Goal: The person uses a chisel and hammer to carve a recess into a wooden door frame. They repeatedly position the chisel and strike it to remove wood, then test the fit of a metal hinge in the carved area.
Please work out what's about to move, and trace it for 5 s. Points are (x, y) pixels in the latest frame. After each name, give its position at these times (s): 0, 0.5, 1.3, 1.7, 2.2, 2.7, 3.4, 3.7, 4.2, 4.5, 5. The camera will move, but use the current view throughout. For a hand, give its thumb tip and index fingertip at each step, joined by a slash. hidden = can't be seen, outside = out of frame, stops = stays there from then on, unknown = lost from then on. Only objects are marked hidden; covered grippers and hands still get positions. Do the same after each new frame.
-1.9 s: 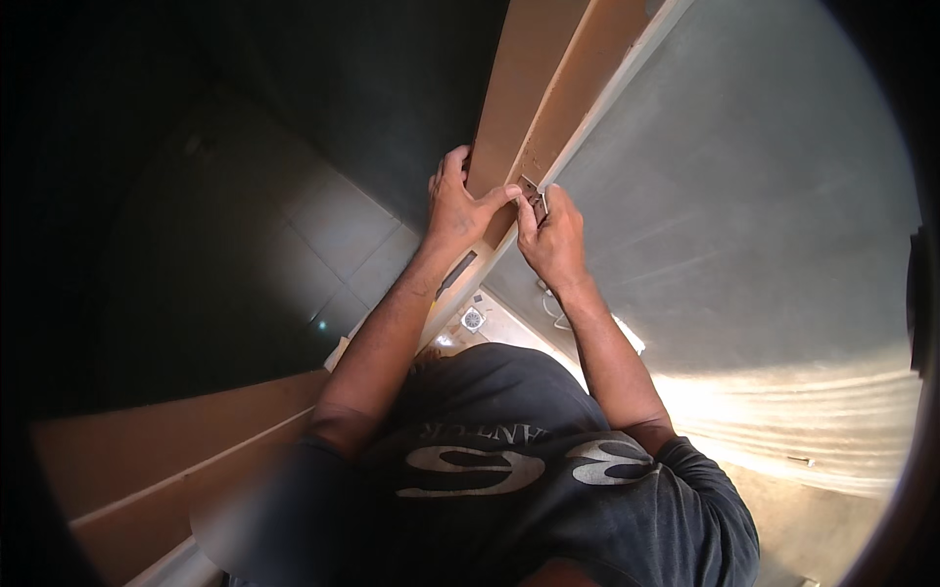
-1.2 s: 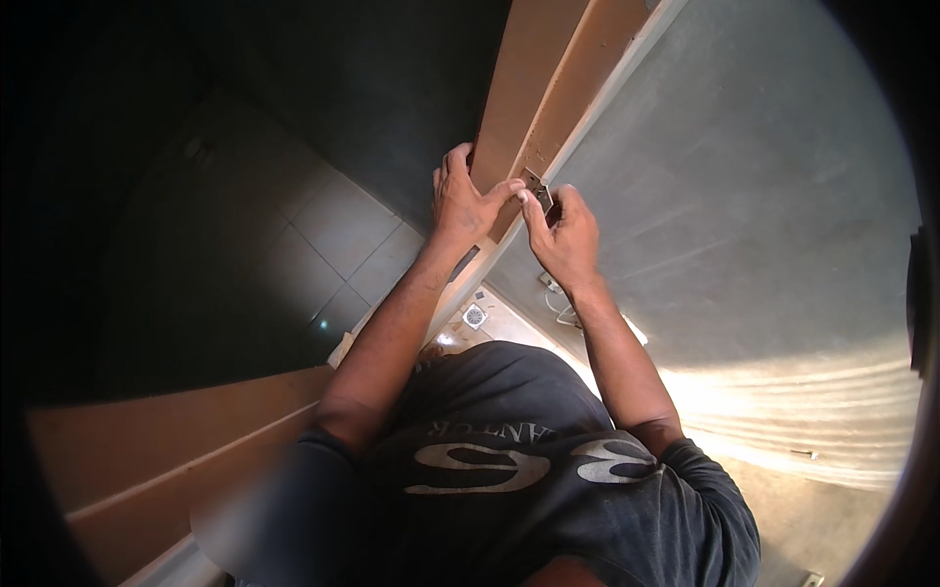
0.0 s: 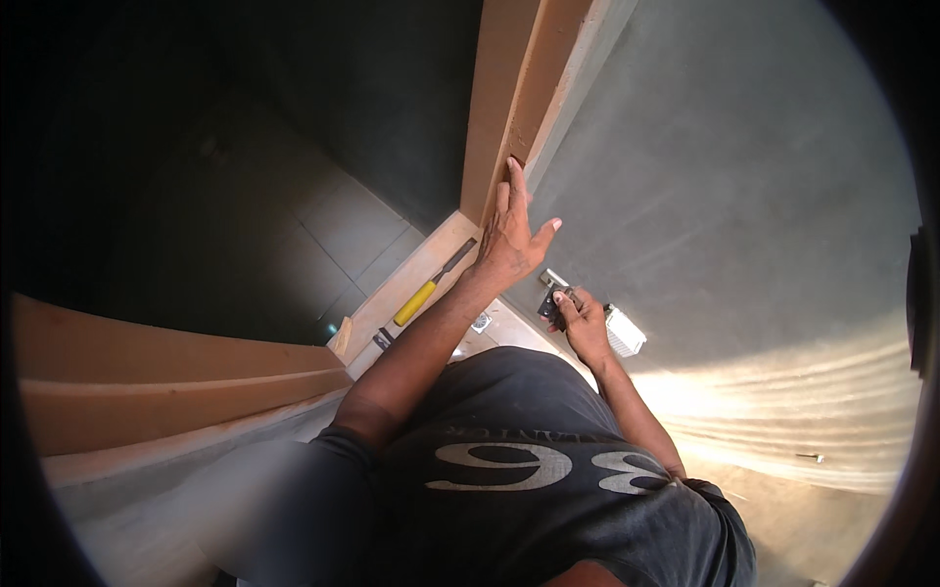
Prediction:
metal butt hinge: (558, 304) (565, 326) (520, 263) (451, 250) (441, 249) stops
yellow-handled chisel: (433, 282) (433, 282) (431, 278) (392, 285) (365, 316) (448, 437) (519, 490) (550, 515) (570, 542) hidden hidden
ball-peen hammer with dark head: hidden hidden hidden hidden hidden hidden (471, 387) (471, 387) (471, 387) (463, 386) (494, 404)
left hand: (554, 223)/(508, 157) (537, 212)/(511, 161) (432, 288)/(422, 279) (395, 302)/(387, 295) (376, 318)/(374, 329) (459, 435)/(461, 444) (526, 491)/(524, 495) (544, 495)/(543, 498) (560, 517)/(561, 521) (572, 524)/(566, 530) (521, 482)/(515, 483)
right hand: (558, 293)/(552, 303) (562, 315)/(556, 316) (529, 264)/(523, 260) (458, 251)/(459, 252) (466, 258)/(475, 274) (560, 388)/(572, 392) (537, 395)/(544, 390) (531, 400)/(536, 392) (516, 388)/(524, 381) (480, 392)/(481, 382) (498, 408)/(501, 400)

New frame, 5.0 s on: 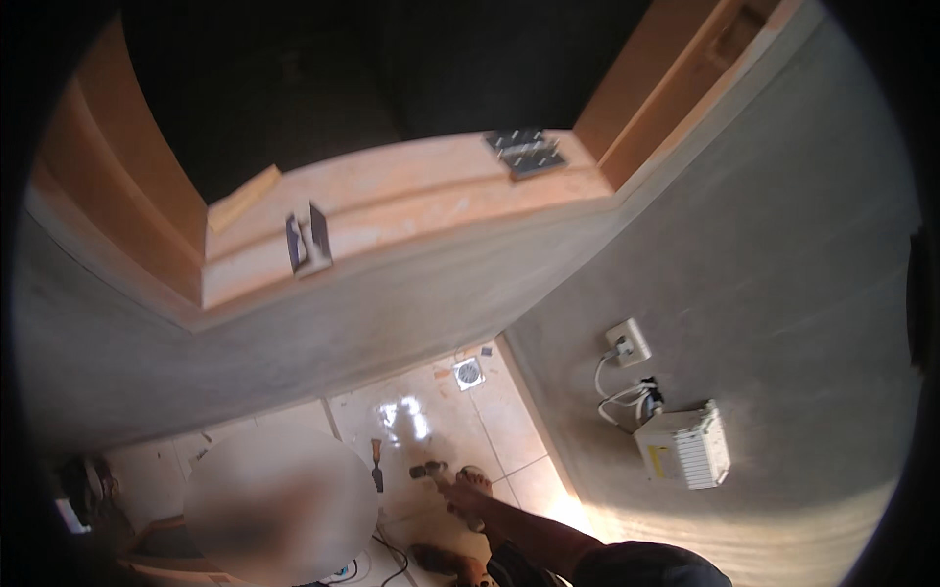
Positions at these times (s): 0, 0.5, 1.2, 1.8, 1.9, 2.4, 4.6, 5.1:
ball-peen hammer with dark head: (446, 486) (454, 513) (341, 456) (431, 524) (440, 557) outside hidden hidden
right hand: (443, 488)/(452, 479) (476, 492)/(480, 488) (343, 435)/(348, 431) (454, 487)/(454, 486) (456, 517)/(456, 511) outside outside outside

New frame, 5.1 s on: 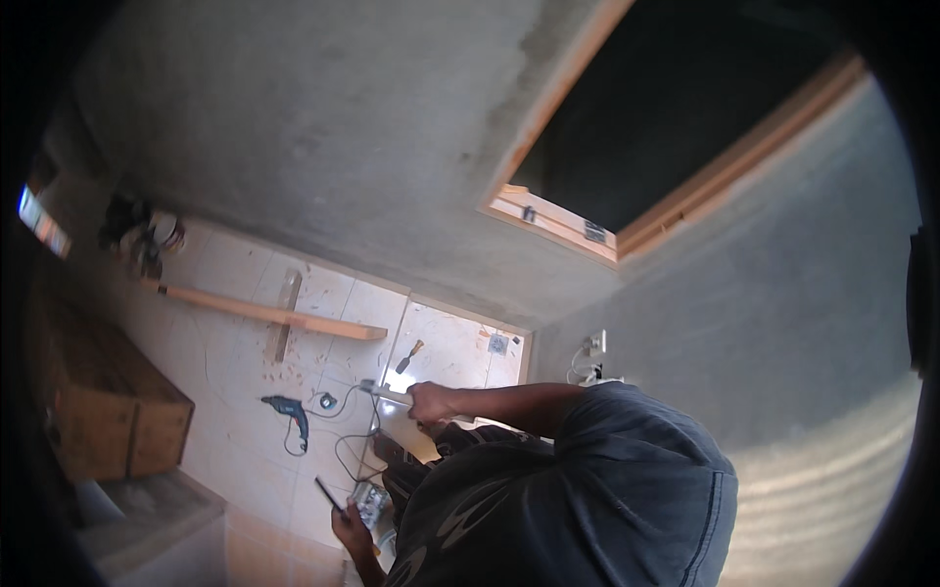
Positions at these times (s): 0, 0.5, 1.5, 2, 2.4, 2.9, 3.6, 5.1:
yellow-handled chisel: (342, 515) (466, 341) (612, 232) (625, 214) stops
claw hammer with blue-silver head: (402, 399) (550, 389) (611, 384) (586, 337) (565, 337) (561, 337) (559, 336) (567, 222)
left hand: (350, 502)/(353, 506) (485, 331)/(484, 326) (638, 227)/(633, 237) (655, 216)/(652, 224) (659, 216)/(657, 224) stops
right hand: (412, 415)/(413, 404) (538, 395)/(543, 399) (599, 382)/(601, 383) (573, 332)/(577, 337) (549, 333)/(552, 347) (545, 336)/(549, 349) (543, 336)/(546, 349) (553, 229)/(562, 237)

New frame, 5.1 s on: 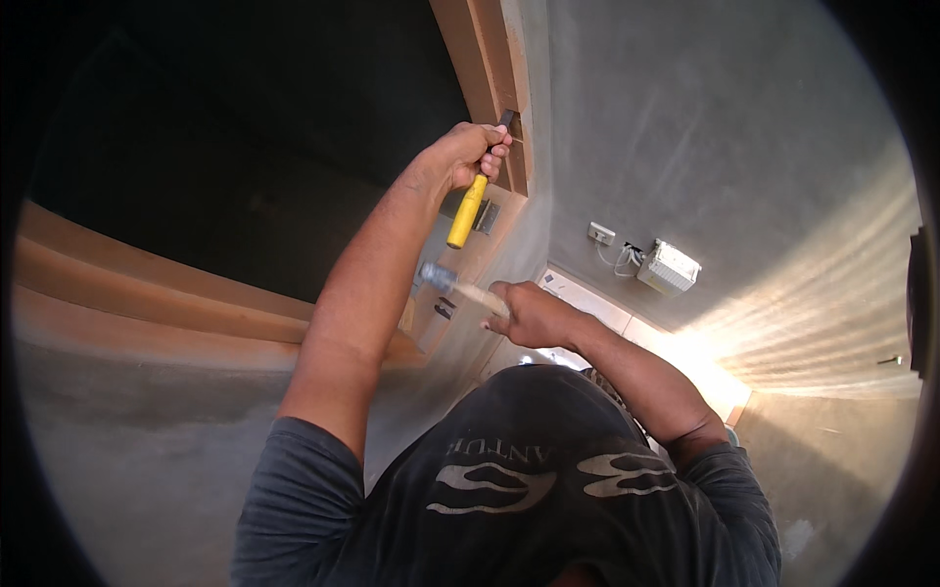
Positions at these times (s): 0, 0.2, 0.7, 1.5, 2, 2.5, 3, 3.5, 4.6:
yellow-handled chisel: (482, 178) (482, 180) (477, 179) (477, 181) (486, 182) (486, 183) (458, 181) (527, 208) (551, 187)
claw hammer with blue-silver head: (477, 295) (489, 331) (523, 319) (526, 317) (490, 283) (472, 343) (545, 330) (621, 315) (655, 278)
left hand: (502, 131)/(508, 142) (504, 133)/(510, 143) (504, 135)/(510, 147) (503, 136)/(509, 147) (509, 136)/(514, 145) (508, 136)/(514, 145) (485, 151)/(489, 164) (527, 161)/(508, 143) (535, 143)/(502, 132)
right hand: (484, 326)/(494, 306) (507, 354)/(515, 334) (533, 344)/(543, 326) (540, 342)/(548, 323) (502, 313)/(510, 294) (500, 359)/(505, 333) (552, 356)/(566, 343) (608, 328)/(618, 335) (652, 298)/(657, 291)

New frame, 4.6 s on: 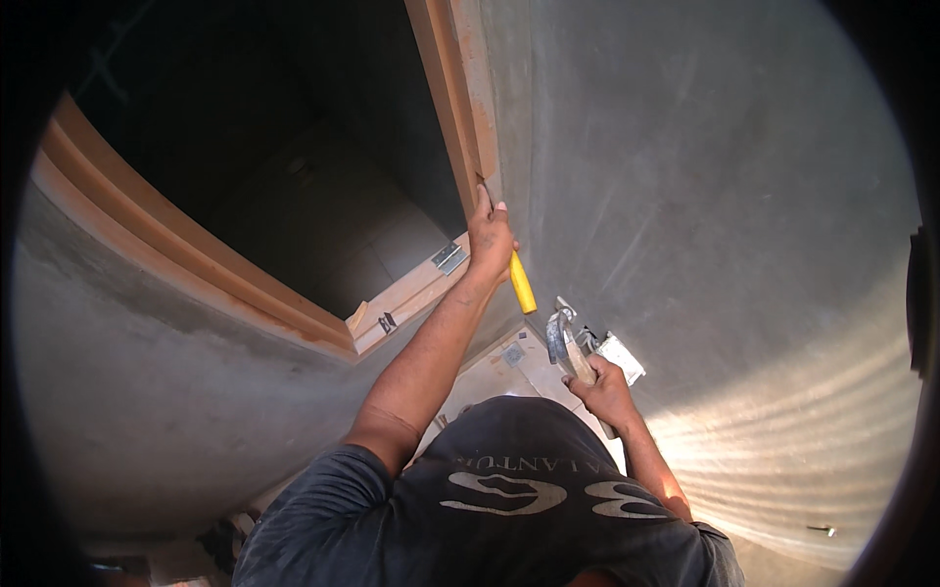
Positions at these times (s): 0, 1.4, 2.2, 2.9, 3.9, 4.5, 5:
yellow-handled chisel: (508, 249) (517, 233) (524, 237) (535, 249) (536, 237) (534, 253) (536, 247)
claw hammer with blue-silver head: (579, 364) (552, 320) (577, 341) (562, 347) (562, 332) (553, 340) (565, 346)
left hand: (504, 205)/(483, 186) (503, 191)/(479, 180) (506, 194)/(495, 185) (525, 200)/(530, 210) (522, 186)/(526, 197) (524, 198)/(528, 211) (524, 193)/(529, 207)
right hand: (567, 381)/(577, 376) (531, 311)/(539, 321) (550, 336)/(561, 347) (535, 330)/(540, 351) (544, 311)/(541, 331) (531, 321)/(532, 337) (542, 318)/(541, 331)

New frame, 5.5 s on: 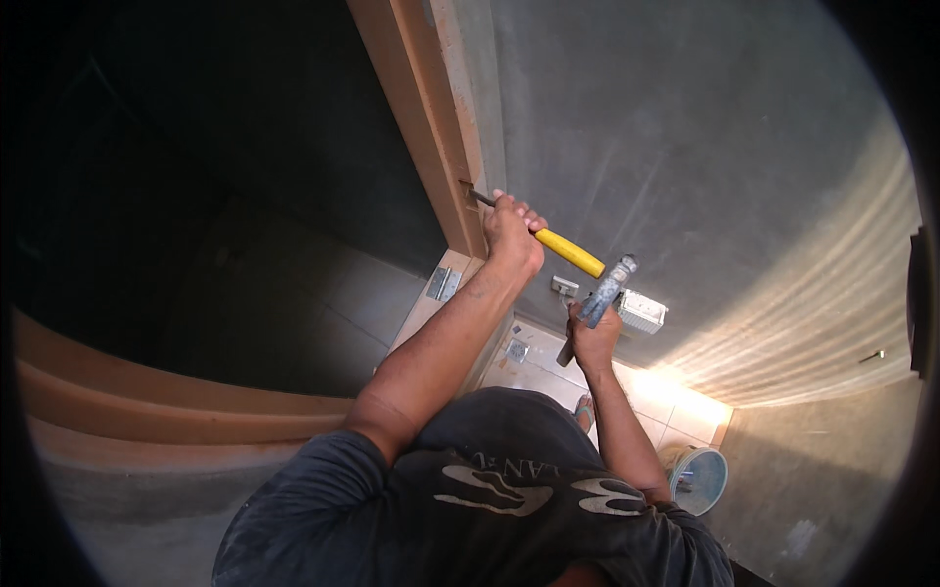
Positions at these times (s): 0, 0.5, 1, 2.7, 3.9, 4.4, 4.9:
right hand: (575, 302)/(580, 314) (574, 299)/(578, 308) (569, 299)/(572, 307) (575, 303)/(577, 317) (583, 287)/(585, 294) (575, 295)/(580, 306) (558, 299)/(564, 306)

